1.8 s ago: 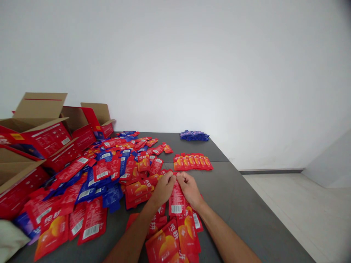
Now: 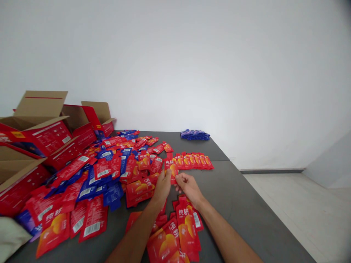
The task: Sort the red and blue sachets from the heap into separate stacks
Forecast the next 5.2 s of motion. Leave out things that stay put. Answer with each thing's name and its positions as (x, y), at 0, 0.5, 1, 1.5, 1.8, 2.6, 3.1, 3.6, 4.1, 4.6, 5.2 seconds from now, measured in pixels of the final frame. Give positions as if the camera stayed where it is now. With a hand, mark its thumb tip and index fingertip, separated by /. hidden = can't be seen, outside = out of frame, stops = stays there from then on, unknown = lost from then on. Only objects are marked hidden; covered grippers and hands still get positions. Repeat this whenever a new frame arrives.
red sachet: (171, 170) (180, 165) (201, 158) (206, 159) stops
red sachet: (187, 201) (187, 201) (187, 201) (187, 201) (187, 201) (187, 201) (184, 194) (184, 183) (177, 171) (178, 172) (178, 187)
left hand: (169, 169)/(172, 174) (181, 175)/(176, 165) (202, 169)/(205, 164) (208, 164)/(209, 165) (208, 165)/(209, 166) (195, 173)/(195, 173) (178, 178)/(180, 180) (173, 175)/(172, 168) (176, 173)/(173, 176) (178, 184)/(177, 178) (176, 173)/(174, 179)
right hand: (177, 175)/(177, 182) (187, 170)/(188, 168) (209, 165)/(208, 163) (213, 164)/(209, 165) (213, 165)/(210, 163) (203, 176)/(200, 175) (188, 202)/(183, 191) (181, 176)/(184, 176) (179, 177)/(180, 179) (182, 175)/(183, 181) (180, 176)/(182, 182)

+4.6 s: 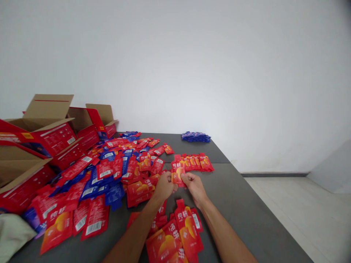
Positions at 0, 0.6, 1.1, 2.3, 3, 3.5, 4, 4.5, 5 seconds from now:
red sachet: (178, 173) (177, 188) (174, 184) (199, 159) (202, 160) stops
red sachet: (186, 224) (186, 224) (186, 224) (186, 224) (186, 224) (186, 224) (186, 224) (194, 238) (183, 203)
left hand: (178, 186)/(177, 179) (176, 174)/(174, 180) (170, 170)/(170, 176) (197, 169)/(196, 164) (200, 167)/(198, 163) (199, 168)/(197, 166) (182, 175)/(183, 174) (176, 180)/(179, 181) (186, 188)/(180, 192)
right hand: (182, 176)/(183, 182) (180, 177)/(182, 183) (175, 186)/(175, 190) (202, 168)/(204, 161) (206, 169)/(206, 161) (205, 169)/(206, 162) (190, 181)/(187, 183) (185, 211)/(182, 210) (186, 177)/(187, 181)

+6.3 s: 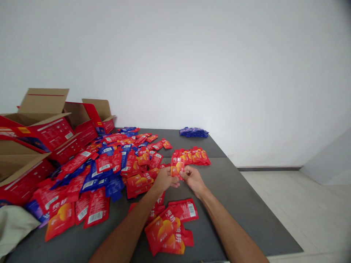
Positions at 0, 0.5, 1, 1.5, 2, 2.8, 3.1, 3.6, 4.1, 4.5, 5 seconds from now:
red sachet: (177, 166) (183, 175) (178, 181) (181, 163) (191, 156) (193, 155) (192, 155) (190, 156) stops
red sachet: (162, 229) (162, 229) (162, 229) (162, 229) (162, 229) (162, 229) (162, 229) (162, 229) (163, 222) (167, 214) (173, 191)
red sachet: (183, 210) (183, 210) (183, 210) (183, 210) (183, 210) (183, 210) (183, 210) (183, 210) (174, 219) (176, 205) (178, 191)
red sachet: (175, 243) (175, 243) (175, 243) (175, 243) (175, 243) (175, 243) (175, 243) (175, 243) (173, 247) (168, 237) (174, 201)
left hand: (183, 178)/(181, 173) (185, 177)/(184, 177) (178, 168)/(176, 174) (181, 169)/(178, 166) (192, 166)/(190, 159) (193, 162)/(191, 158) (191, 164)/(189, 158) (179, 190)/(177, 173) (164, 226)/(165, 193) (168, 210)/(164, 188) (171, 183)/(167, 173)
right hand: (180, 172)/(183, 175) (186, 166)/(186, 173) (181, 170)/(182, 177) (186, 166)/(188, 163) (196, 165)/(196, 157) (199, 162)/(195, 156) (198, 164)/(194, 158) (185, 185)/(180, 179) (168, 243)/(162, 210) (169, 245)/(162, 204) (176, 202)/(170, 183)

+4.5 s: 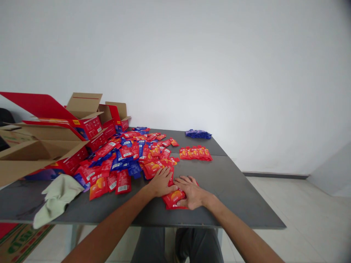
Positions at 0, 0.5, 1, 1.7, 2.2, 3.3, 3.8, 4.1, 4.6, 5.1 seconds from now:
red sachet: (174, 196) (179, 179) (179, 173) (180, 167) (183, 161) (181, 159) (180, 155) (180, 155) (184, 151) (188, 150)
red sachet: (183, 185) (184, 176) (185, 170) hidden hidden hidden (186, 172) stops
red sachet: (178, 204) (181, 183) (182, 179) stops
red sachet: hidden hidden (167, 174) (170, 160) stops
left hand: (177, 188)/(173, 173) (179, 170)/(175, 164) (182, 166)/(178, 166) (182, 159)/(179, 160) (185, 161)/(182, 165) (179, 158)/(177, 164) (181, 161)/(179, 162) (180, 162)/(179, 161) (183, 158)/(182, 157) (188, 156)/(187, 155)
right hand: (179, 208)/(173, 182) (183, 184)/(178, 170) (186, 173)/(179, 166) (186, 158)/(183, 162) (188, 156)/(188, 162) (184, 158)/(186, 166) (184, 160)/(184, 166) (198, 155)/(197, 162) (198, 156)/(199, 160) unknown

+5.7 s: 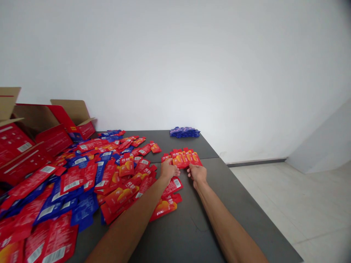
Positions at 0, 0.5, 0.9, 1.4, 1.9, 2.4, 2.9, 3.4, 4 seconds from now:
red sachet: (173, 186) (173, 186) (173, 186) (166, 189) (167, 188) (167, 189) (166, 186) (161, 190) (158, 185)
left hand: (179, 166)/(173, 159) (179, 168)/(174, 160) (168, 174)/(170, 172) (154, 190)/(163, 181) (156, 189)/(161, 180) (157, 177)/(153, 175) (164, 180)/(164, 177) (155, 174)/(151, 182) (147, 171)/(148, 177)
right hand: (190, 163)/(189, 169) (190, 164)/(189, 169) (180, 177)/(177, 176) (175, 199)/(162, 185) (172, 195)/(166, 179) (166, 191)/(170, 187) (164, 189)/(161, 180) (163, 185)/(165, 187) (162, 191)/(166, 196)

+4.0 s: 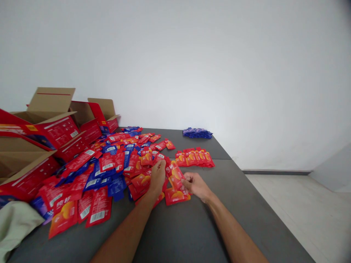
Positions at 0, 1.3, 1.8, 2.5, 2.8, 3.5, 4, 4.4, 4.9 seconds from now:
red sachet: (175, 175) (184, 158) (184, 158) (184, 157) (184, 157) (184, 157) (184, 157) hidden hidden
red sachet: (177, 196) (177, 196) (177, 196) (177, 196) (178, 197) (179, 184) (179, 184) (180, 173) (189, 161)
left hand: (167, 162)/(167, 167) (184, 161)/(185, 156) (182, 161)/(185, 159) (185, 185)/(182, 179) (183, 190)/(181, 187) (176, 170)/(174, 176) (176, 169)/(175, 174) (179, 169)/(176, 172) (189, 168)/(187, 164)
right hand: (180, 179)/(182, 185) (197, 167)/(195, 167) (197, 168)/(194, 168) (195, 173)/(193, 174) (194, 173)/(191, 174) (184, 173)/(184, 178) (184, 173)/(184, 179) (182, 175)/(181, 179) (195, 166)/(197, 166)

